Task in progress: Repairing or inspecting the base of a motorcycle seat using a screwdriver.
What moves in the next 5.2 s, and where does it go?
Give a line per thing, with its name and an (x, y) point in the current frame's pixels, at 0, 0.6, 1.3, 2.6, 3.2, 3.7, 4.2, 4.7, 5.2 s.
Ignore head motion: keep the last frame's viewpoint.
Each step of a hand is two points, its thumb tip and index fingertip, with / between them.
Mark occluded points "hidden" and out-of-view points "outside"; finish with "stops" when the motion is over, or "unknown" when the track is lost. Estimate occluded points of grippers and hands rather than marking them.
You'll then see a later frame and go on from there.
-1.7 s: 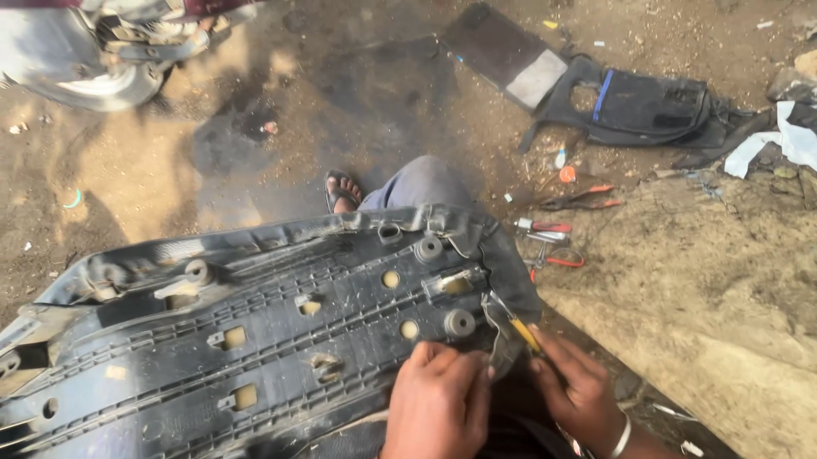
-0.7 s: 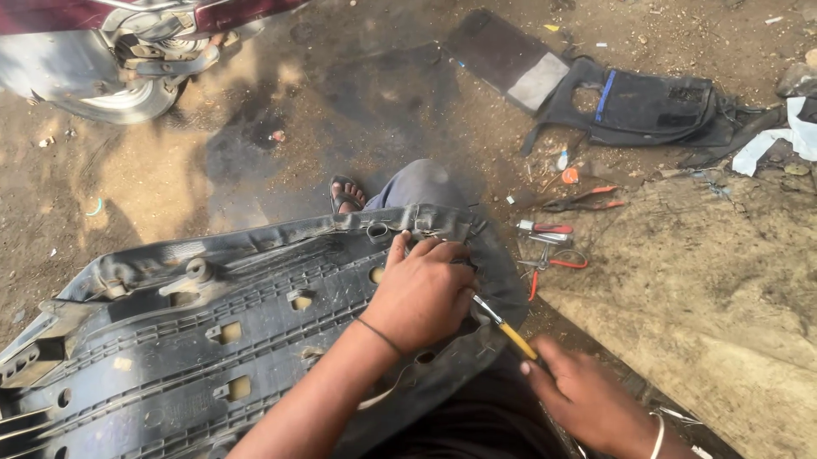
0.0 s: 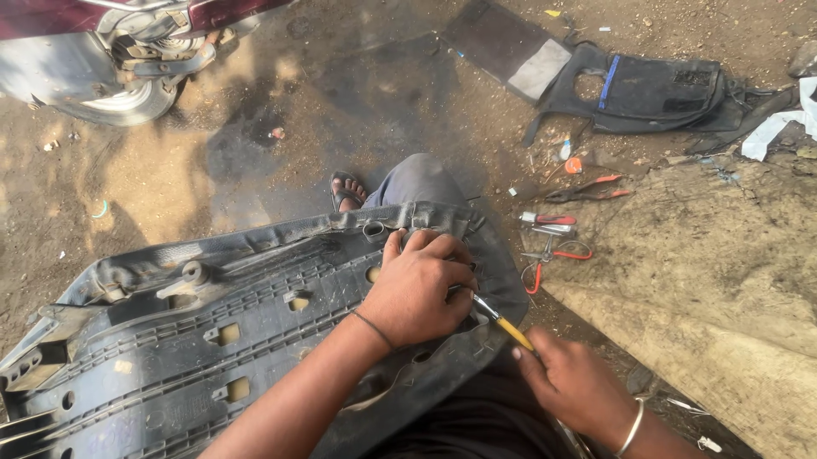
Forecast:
black motorcycle seat: (249, 339) (248, 341) (252, 344) (273, 340) (277, 337) (275, 333) (274, 340) (268, 338) (267, 340)
yellow and green screwdriver: (529, 346) (528, 344) (519, 344) (679, 321) (559, 360) (568, 365) (530, 370) (575, 353) (575, 368)
left hand: (464, 298)/(468, 290) (460, 303)/(467, 297) (460, 303)/(467, 294) (516, 294)/(513, 270) (470, 351)/(484, 329) (484, 373)/(497, 339) (495, 401)/(505, 374) (507, 372)/(512, 328) (496, 348)/(470, 357)
right hand: (516, 351)/(532, 352) (516, 351)/(530, 356) (508, 348)/(522, 356) (647, 322)/(646, 316) (579, 380)/(544, 338) (580, 388)/(549, 350) (522, 381)/(523, 353) (563, 376)/(557, 346) (586, 392)/(551, 346)

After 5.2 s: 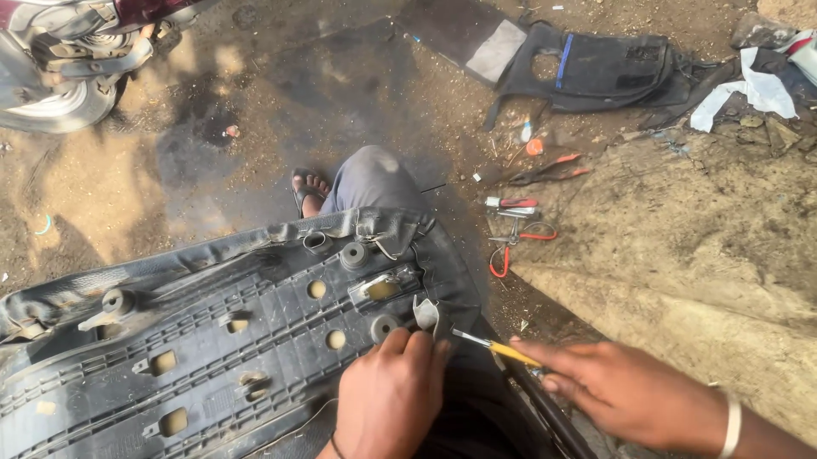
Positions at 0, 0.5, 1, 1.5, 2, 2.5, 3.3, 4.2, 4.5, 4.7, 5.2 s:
yellow and green screwdriver: (530, 361) (543, 345) (498, 345) (522, 336) (522, 340) (490, 332) (524, 321) (504, 332) (518, 326) stops
left hand: (447, 349)/(422, 360) (458, 363)/(436, 375) (452, 361)/(439, 367) (455, 379)/(430, 389) (461, 358)/(435, 372) (471, 395)/(448, 400) (483, 432)/(465, 420) (479, 430)/(464, 417) (478, 421)/(465, 412) stops
right hand: (539, 386)/(507, 340) (544, 353)/(521, 345) (507, 367)/(494, 328) (536, 361)/(511, 321) (520, 349)/(495, 323) (489, 342)/(480, 319) (527, 320)/(499, 309) (522, 356)/(504, 315) (548, 345)/(509, 311) (555, 347)/(509, 317) (568, 338)/(517, 310)

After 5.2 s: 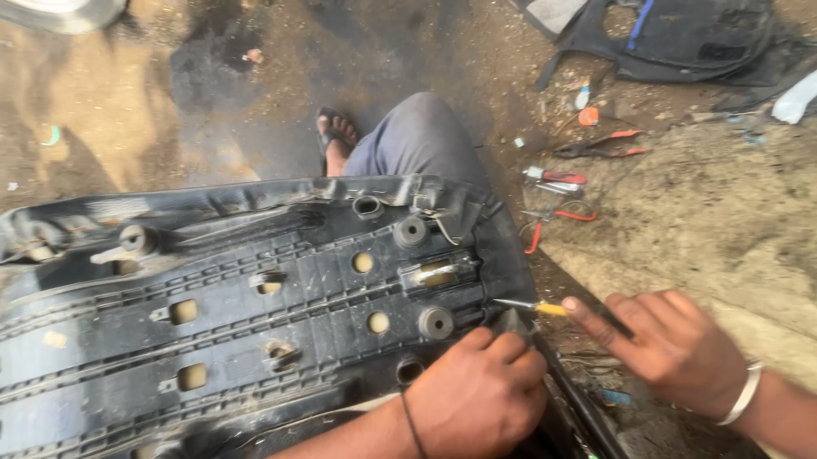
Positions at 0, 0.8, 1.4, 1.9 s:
black motorcycle seat: (227, 319) (225, 339) (230, 326) (232, 329)
yellow and green screwdriver: (567, 311) (543, 276) (539, 269) (578, 279)
left hand: (521, 413)/(508, 403) (533, 438)/(515, 430) (528, 434)/(515, 422) (544, 381)/(517, 374)
right hand: (625, 329)/(575, 295) (577, 254)/(516, 264) (544, 275)/(515, 246) (583, 291)/(575, 274)

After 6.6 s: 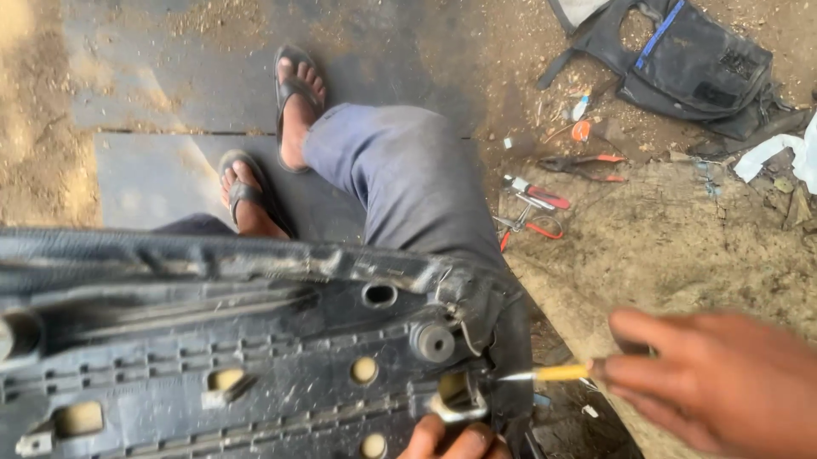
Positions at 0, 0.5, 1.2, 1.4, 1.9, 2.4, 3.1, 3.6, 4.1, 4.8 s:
black motorcycle seat: hidden hidden (178, 440) (190, 451) outside outside outside outside outside outside
yellow and green screwdriver: (587, 371) (581, 438) (534, 453) (525, 452) outside outside outside outside outside outside
right hand: (626, 405)/(609, 384) (598, 456)/(630, 445) outside outside outside outside outside/(516, 450) outside/(535, 455) outside/(531, 456) outside/(528, 453)

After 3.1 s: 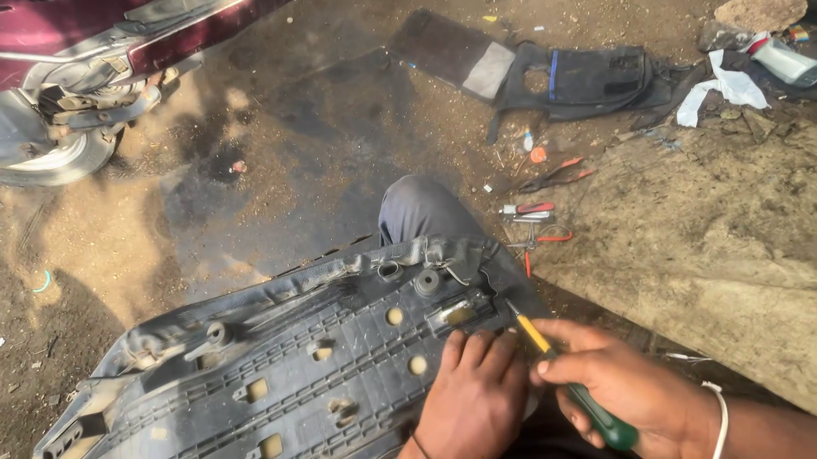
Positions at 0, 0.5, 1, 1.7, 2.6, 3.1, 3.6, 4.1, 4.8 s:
black motorcycle seat: (306, 380) (308, 387) (301, 390) (308, 387) (313, 391) (318, 393) (320, 394) (317, 388) (312, 393)
yellow and green screwdriver: (550, 353) (570, 371) (575, 365) (572, 374) (571, 367) (571, 370) (568, 370) (544, 363) (562, 331)
left hand: (523, 385)/(518, 352) (517, 395)/(515, 355) (506, 398)/(502, 345) (509, 386)/(507, 345) (497, 386)/(504, 355) (492, 382)/(506, 353) (490, 383)/(507, 353) (490, 385)/(508, 359) (497, 402)/(513, 394)
right hand: (546, 374)/(533, 336) (566, 400)/(548, 334) (576, 391)/(546, 336) (572, 394)/(554, 347) (568, 385)/(539, 339) (565, 386)/(531, 332) (562, 388)/(532, 336) (548, 393)/(533, 342) (557, 355)/(555, 312)

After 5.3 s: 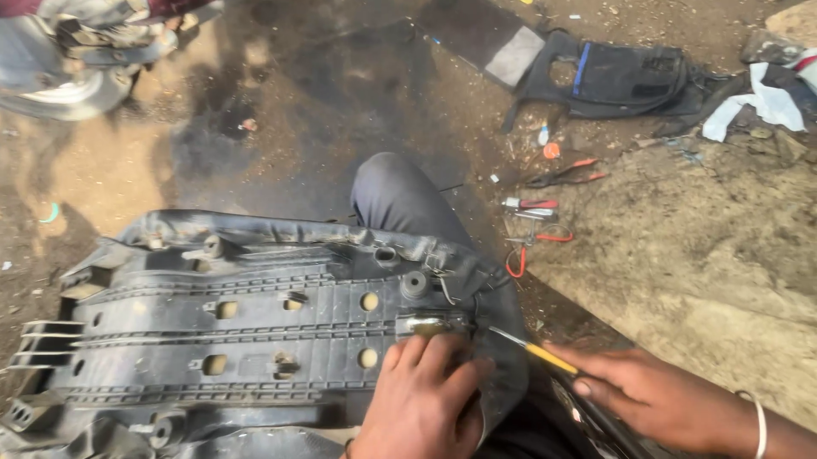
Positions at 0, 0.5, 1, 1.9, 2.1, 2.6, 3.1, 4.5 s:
black motorcycle seat: (274, 334) (265, 327) (268, 335) (265, 319) stops
yellow and green screwdriver: (571, 370) (536, 371) (520, 310) (539, 368) (522, 340) (507, 332) (528, 386) (508, 366)
left hand: (467, 406)/(485, 370) (475, 437)/(486, 422) (490, 434)/(501, 432) (458, 451)/(471, 428) (451, 453)/(470, 428) (438, 377)/(436, 344) (449, 406)/(445, 347) (446, 400)/(440, 375)
right hand: (570, 386)/(534, 342) (532, 394)/(528, 339) (511, 345)/(518, 301) (579, 392)/(538, 352) (559, 346)/(512, 314) (492, 363)/(524, 328) (504, 403)/(534, 399) (486, 390)/(522, 378)

